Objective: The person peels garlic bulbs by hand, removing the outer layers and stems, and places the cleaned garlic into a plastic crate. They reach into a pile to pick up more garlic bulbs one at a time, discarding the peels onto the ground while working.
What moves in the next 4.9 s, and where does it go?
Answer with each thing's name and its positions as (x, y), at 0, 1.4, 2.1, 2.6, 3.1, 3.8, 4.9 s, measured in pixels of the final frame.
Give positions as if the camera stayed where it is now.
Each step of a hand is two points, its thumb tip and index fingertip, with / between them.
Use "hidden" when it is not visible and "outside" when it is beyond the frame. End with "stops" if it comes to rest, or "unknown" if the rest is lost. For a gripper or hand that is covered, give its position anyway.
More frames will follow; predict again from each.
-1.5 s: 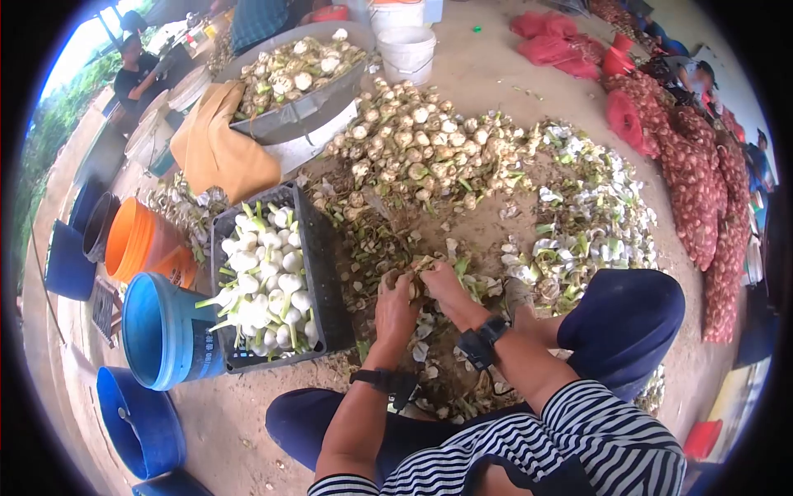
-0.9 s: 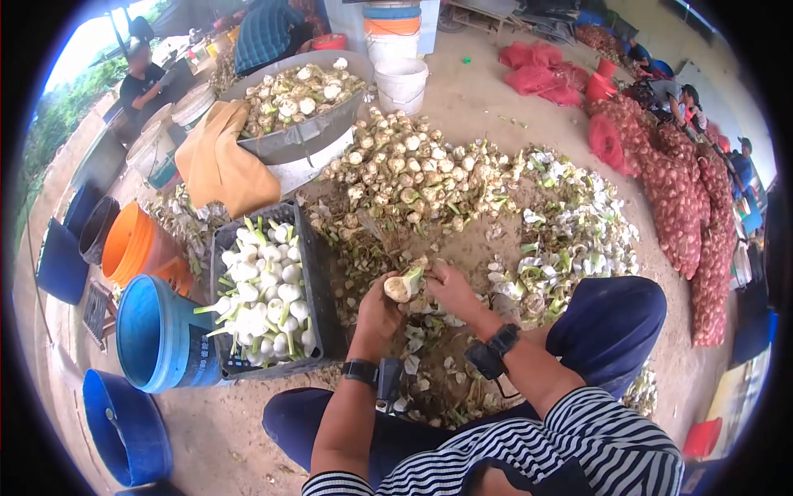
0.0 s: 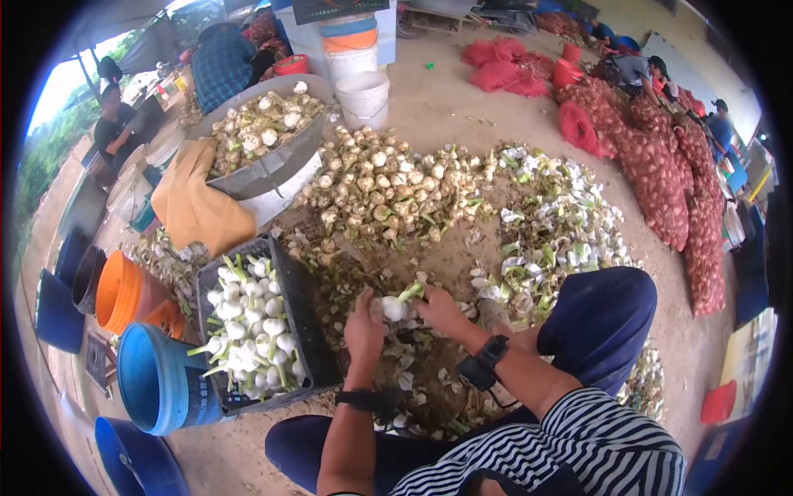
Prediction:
garlic bulb with green stem: hidden hidden (385, 309) (382, 307) (376, 305) (379, 309) (359, 309)
left hand: (379, 304)/(376, 299) (379, 302)/(387, 304) (392, 321)/(382, 303) (369, 303)/(371, 294) (384, 309)/(365, 290) (384, 310)/(378, 305) (342, 302)/(353, 298)
right hand: (408, 303)/(408, 297) (427, 237)/(424, 230) (393, 302)/(383, 300) (397, 300)/(386, 293) (387, 295)/(382, 298) (396, 298)/(397, 297) (389, 311)/(378, 304)

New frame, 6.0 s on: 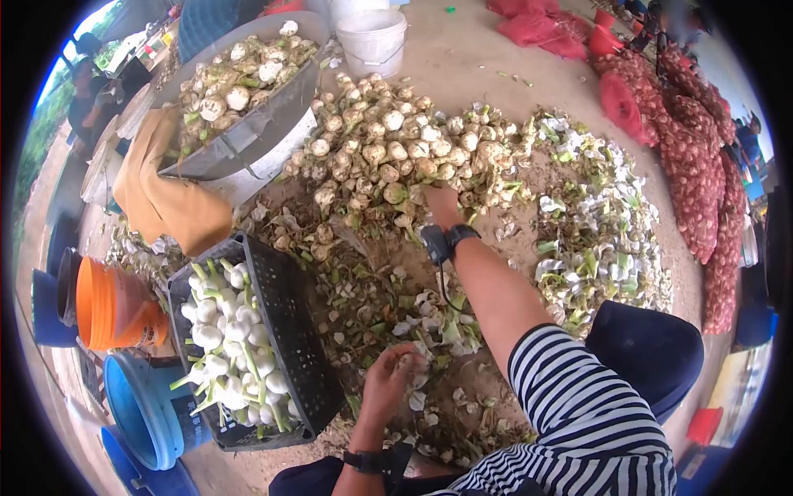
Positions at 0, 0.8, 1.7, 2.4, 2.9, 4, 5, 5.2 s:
garlic bulb with green stem: (424, 195) (396, 357) (445, 365) (437, 375) (430, 374) (391, 369) (353, 360) (250, 355)
left hand: (412, 358)/(414, 348) (408, 369)/(398, 349) (453, 391)/(448, 364) (422, 374)/(431, 365) (427, 371)/(422, 365) (381, 385)/(374, 377) (343, 366)/(350, 353) (256, 380)/(268, 358)
right hand: (425, 186)/(434, 188) (421, 348)/(412, 338) (459, 344)/(455, 343) (463, 382)/(453, 369) (453, 367)/(462, 348) (403, 380)/(395, 378) (423, 338)/(426, 328) (418, 325)/(418, 317)

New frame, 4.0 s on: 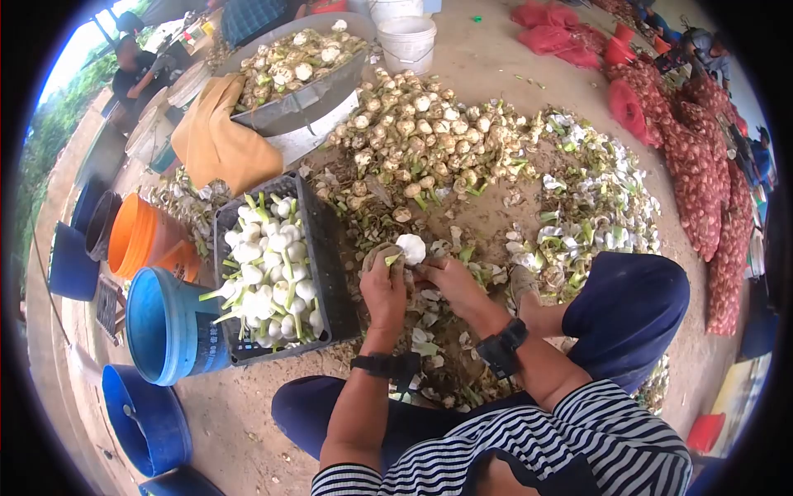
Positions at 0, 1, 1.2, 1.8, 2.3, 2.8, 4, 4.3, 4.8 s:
garlic bulb with green stem: (409, 250) (377, 261) (295, 241) hidden hidden hidden hidden hidden hidden
garlic bulb with green stem: (401, 215) (401, 215) (401, 215) (395, 211) (395, 265) (416, 272) (404, 269) (367, 257) hidden
left hand: (400, 258)/(395, 251) (368, 264)/(376, 255) (295, 261)/(309, 247) (409, 268)/(414, 267) (404, 275)/(394, 257) (400, 260)/(405, 251) (384, 256)/(393, 255) (336, 262)/(351, 255) (371, 260)/(387, 261)
right hand: (417, 264)/(411, 268) (436, 257)/(439, 253) (432, 253)/(433, 249) (395, 213)/(405, 212) (411, 259)/(405, 260) (443, 258)/(437, 250) (436, 285)/(429, 275) (448, 270)/(441, 261) (423, 202)/(427, 199)

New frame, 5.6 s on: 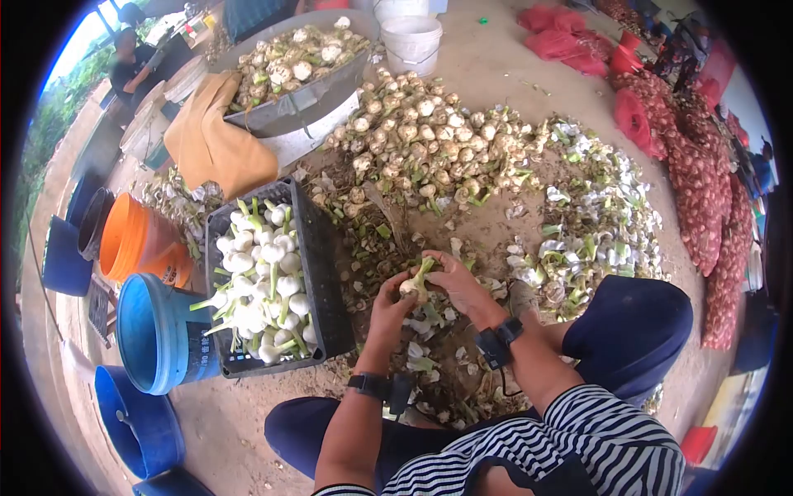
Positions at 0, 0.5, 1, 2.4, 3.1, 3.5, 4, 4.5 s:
garlic bulb with green stem: (413, 289) (429, 284) (421, 278) (401, 275) hidden hidden hidden hidden
garlic bulb with green stem: hidden hidden hidden hidden (470, 186) (409, 260) (421, 281) (401, 280)
left hand: (413, 292)/(406, 274) (422, 287)/(418, 271) (407, 281)/(416, 271) (376, 268)/(391, 269) (411, 273)/(418, 273) (397, 273)/(394, 266) (427, 292)/(415, 269) (388, 275)/(395, 262)
right hand: (427, 274)/(422, 257) (447, 277)/(438, 257) (438, 278)/(430, 270) (441, 248)/(436, 242) (472, 187)/(472, 196) (429, 251)/(426, 241) (431, 267)/(423, 252) (431, 266)/(421, 253)

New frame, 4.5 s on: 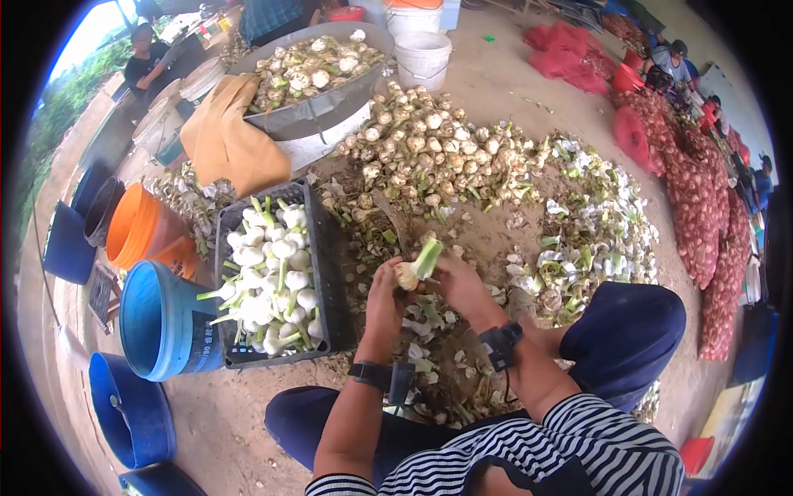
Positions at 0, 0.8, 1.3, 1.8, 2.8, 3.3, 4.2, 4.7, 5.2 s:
garlic bulb with green stem: (408, 275) (414, 276) (401, 279) (295, 284) hidden hidden hidden hidden hidden
garlic bulb with green stem: (431, 237) (431, 237) (431, 237) (431, 237) (419, 286) (428, 279) (426, 281) (402, 275) hidden
left hand: (396, 270)/(402, 259) (409, 285)/(405, 273) (386, 270)/(392, 269) (297, 296)/(315, 279) (429, 299)/(421, 280) (437, 294)/(428, 275) (419, 276)/(410, 272) (386, 267)/(393, 268) (318, 289)/(341, 270)
right hand: (436, 263)/(427, 251) (428, 274)/(432, 269) (431, 297)/(433, 295) (457, 285)/(460, 280) (431, 272)/(426, 262) (442, 271)/(433, 256) (442, 279)/(437, 272) (444, 292)/(436, 281) (466, 256)/(459, 247)

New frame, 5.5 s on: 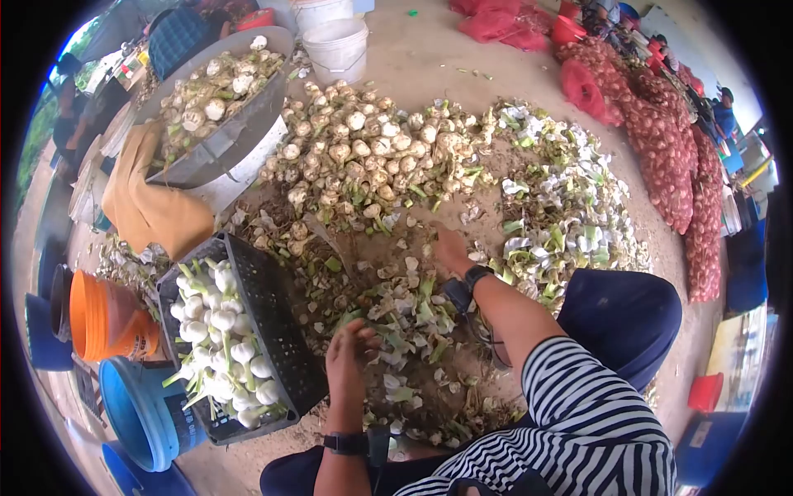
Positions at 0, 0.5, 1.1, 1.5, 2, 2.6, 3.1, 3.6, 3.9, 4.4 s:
garlic bulb with green stem: (432, 236) (389, 330) (385, 334) (371, 332) (400, 336) (289, 334) hidden hidden hidden hidden
garlic bulb with green stem: hidden hidden hidden hidden hidden hidden (368, 221) (364, 298) (376, 328) (384, 332)
left hand: (343, 330)/(359, 323) (400, 346)/(390, 326) (372, 336)/(371, 315) (364, 332)/(365, 316) (382, 335)/(379, 329) (265, 353)/(286, 334) (376, 337)/(382, 332) (363, 333)/(344, 318) (385, 340)/(372, 324) (372, 333)/(368, 317)
right hand: (431, 253)/(427, 237) (396, 314)/(387, 293) (413, 318)/(395, 317) (406, 332)/(399, 315) (414, 318)/(417, 301) (440, 304)/(424, 294) (386, 235)/(374, 225) (370, 284)/(366, 283) (378, 311)/(371, 311) (402, 327)/(395, 328)

